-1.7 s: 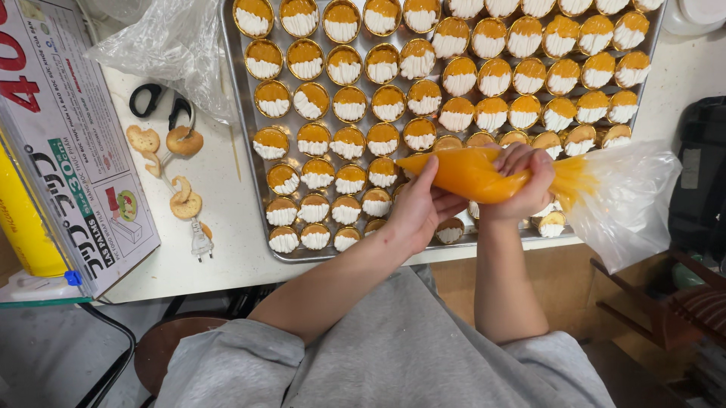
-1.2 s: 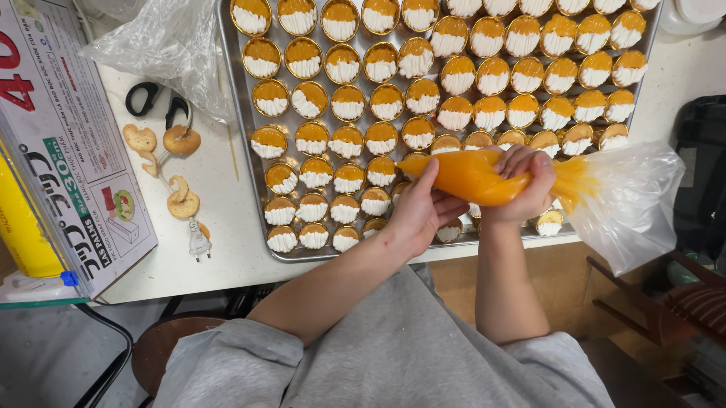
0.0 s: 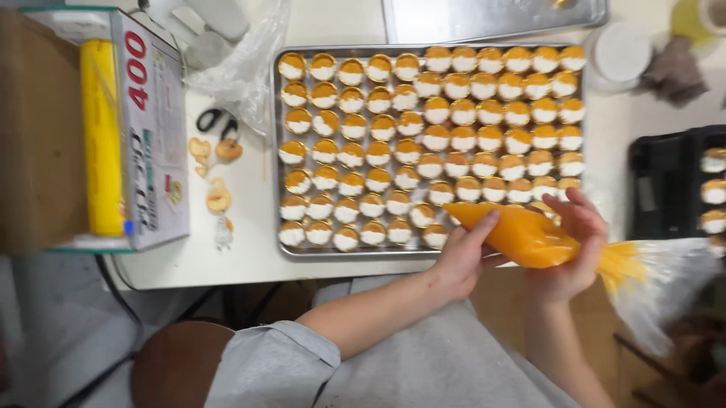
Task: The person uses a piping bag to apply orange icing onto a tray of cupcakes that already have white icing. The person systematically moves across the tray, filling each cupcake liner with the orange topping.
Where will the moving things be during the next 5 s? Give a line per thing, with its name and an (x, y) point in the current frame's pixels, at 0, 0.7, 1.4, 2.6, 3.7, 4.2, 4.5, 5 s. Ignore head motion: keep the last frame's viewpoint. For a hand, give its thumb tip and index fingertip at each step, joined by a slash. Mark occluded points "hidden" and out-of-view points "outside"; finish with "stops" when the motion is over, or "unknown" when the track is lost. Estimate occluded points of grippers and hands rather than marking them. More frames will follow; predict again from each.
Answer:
piping bag of orange icing: (560, 244) (602, 244) (560, 191) (553, 190) (556, 192) (557, 192) (558, 194) (561, 196)
left hand: (493, 215)/(505, 216) (527, 225)/(538, 222) (483, 186)/(505, 187) (479, 185)/(504, 187) (483, 185)/(508, 188) (483, 184)/(509, 189) (485, 188)/(509, 192) (488, 190)/(514, 195)
right hand: (598, 240)/(572, 218) (654, 227)/(604, 254) (584, 171)/(556, 205) (575, 168)/(553, 202) (582, 167)/(560, 199) (586, 167)/(562, 197) (587, 167)/(563, 199) (587, 172)/(563, 203)

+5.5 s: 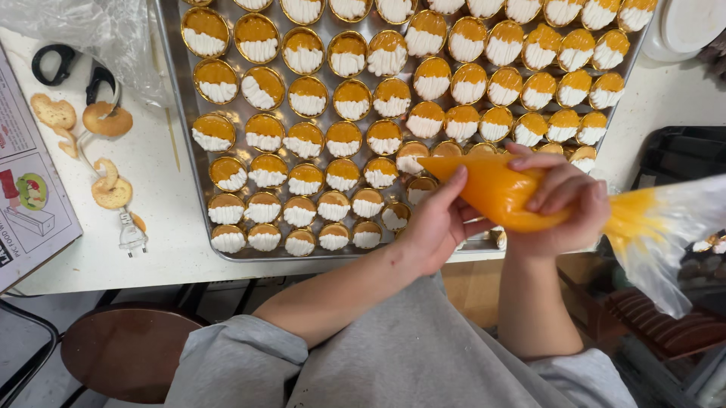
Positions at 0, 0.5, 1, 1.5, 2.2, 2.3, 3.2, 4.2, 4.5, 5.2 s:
piping bag of orange icing: (551, 199) (534, 185) (535, 184) (539, 182) (542, 179) (541, 181) (544, 185) (560, 188) stops
left hand: (458, 170)/(486, 173) (443, 160)/(472, 163) (447, 160)/(475, 165) (451, 157)/(479, 163) (457, 153)/(484, 161) (455, 157)/(482, 164) (459, 159)/(486, 168) (471, 161)/(497, 165) stops
right hand: (599, 189)/(547, 215) (576, 168)/(534, 197) (585, 164)/(543, 192) (590, 160)/(547, 188) (596, 156)/(554, 182) (594, 160)/(553, 186) (598, 166)/(557, 190) (612, 170)/(567, 195) (620, 169)/(572, 190) (615, 166)/(574, 189)

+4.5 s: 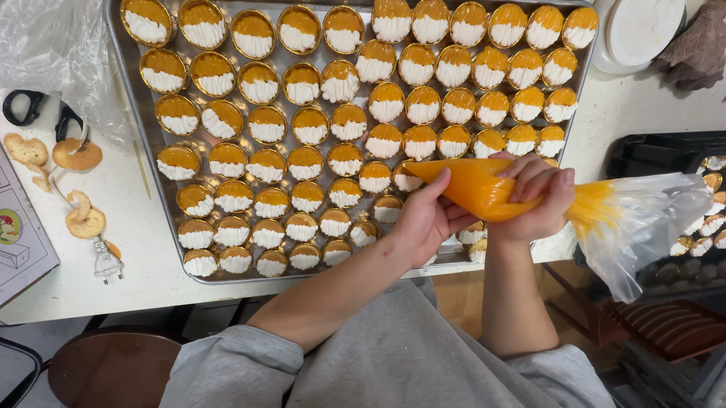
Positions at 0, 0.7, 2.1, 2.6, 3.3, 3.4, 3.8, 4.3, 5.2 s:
piping bag of orange icing: (522, 194) (523, 194) (530, 196) (532, 197) (534, 192) (534, 194) (536, 192) (536, 186) (589, 302)
left hand: (443, 169)/(468, 175) (445, 173)/(468, 178) (453, 173)/(473, 178) (454, 173)/(476, 180) (457, 169)/(477, 176) (457, 172)/(478, 177) (458, 170)/(480, 177) (455, 165)/(478, 172) (512, 244)/(517, 236)
right hand: (573, 175)/(532, 197) (570, 172)/(536, 196) (578, 175)/(545, 196) (579, 177)/(546, 197) (582, 170)/(547, 191) (580, 173)/(548, 193) (585, 171)/(549, 191) (586, 164)/(551, 188) (630, 319)/(601, 293)

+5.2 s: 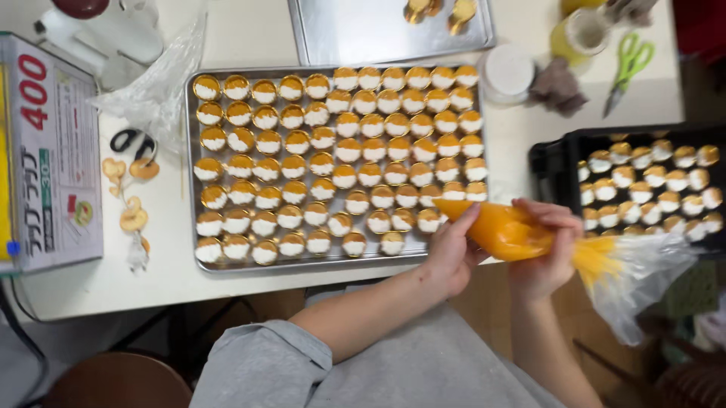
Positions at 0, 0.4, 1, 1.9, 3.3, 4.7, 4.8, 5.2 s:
piping bag of orange icing: (544, 239) (594, 250) (567, 210) (538, 181) stops
left hand: (473, 207)/(481, 208) (533, 211)/(533, 205) (497, 187)/(512, 188) (462, 178)/(485, 177) (464, 180)/(487, 181) (470, 180)/(489, 181) stops
right hand: (568, 232)/(546, 224) (619, 246)/(600, 213) (603, 191)/(575, 211) (554, 163)/(530, 184) (555, 159)/(537, 186) (561, 158)/(543, 184) stops

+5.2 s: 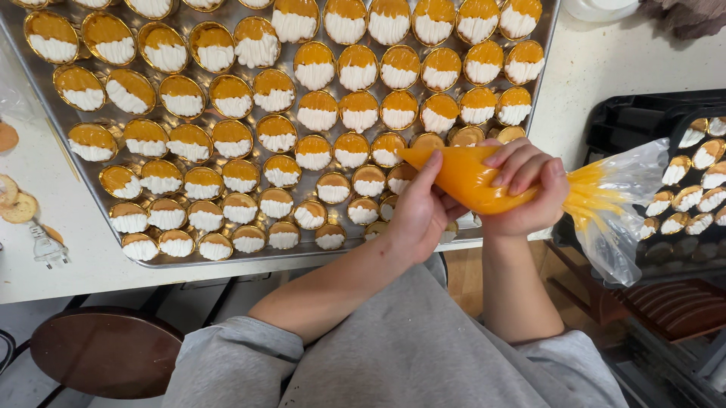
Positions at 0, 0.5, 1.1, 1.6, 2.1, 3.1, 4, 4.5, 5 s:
piping bag of orange icing: (514, 182) (518, 181) (521, 176) (524, 180) (543, 196) (551, 180) (557, 179) (559, 175) (564, 175)
left hand: (432, 155)/(460, 156) (434, 153)/(462, 154) (438, 148)/(468, 152) (440, 153)/(470, 155) (460, 159)/(486, 163) (457, 156)/(488, 155) (464, 157)/(493, 156) (466, 153)/(495, 153) (469, 153)/(498, 153)
right hand: (558, 163)/(523, 191) (562, 162)/(525, 188) (567, 156)/(530, 182) (567, 161)/(531, 186) (593, 183)/(548, 204) (590, 167)/(549, 193) (602, 158)/(559, 190) (606, 152)/(564, 185) (611, 151)/(566, 186)

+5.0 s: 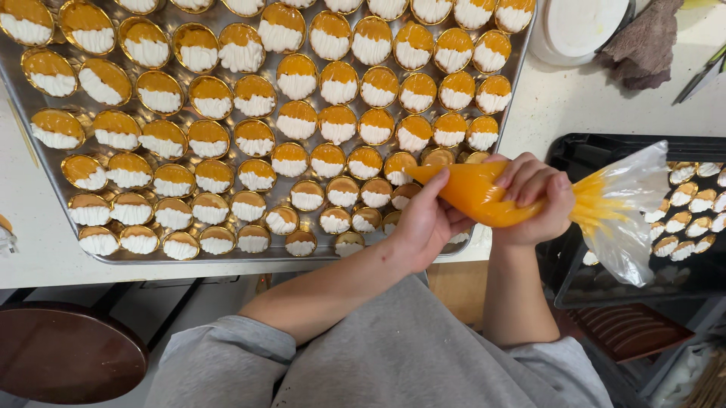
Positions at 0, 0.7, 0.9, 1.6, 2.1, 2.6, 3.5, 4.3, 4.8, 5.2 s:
piping bag of orange icing: (524, 197) (529, 191) (529, 199) (533, 193) (533, 192) (556, 246) (563, 367) (511, 296) (508, 313) outside
left hand: (441, 172)/(467, 174) (447, 165)/(476, 169) (447, 172)/(476, 177) (449, 166)/(477, 171) (450, 166)/(478, 172) (473, 198)/(497, 203) (506, 331)/(528, 317) (424, 281)/(442, 273) (436, 264)/(465, 248) (468, 244)/(492, 290)
right hand: (563, 177)/(526, 207) (572, 173)/(538, 197) (573, 178)/(535, 206) (574, 175)/(540, 199) (574, 174)/(537, 202) (621, 249)/(563, 255) (624, 393)/(572, 387) (563, 296)/(524, 298) (531, 367)/(527, 331) outside

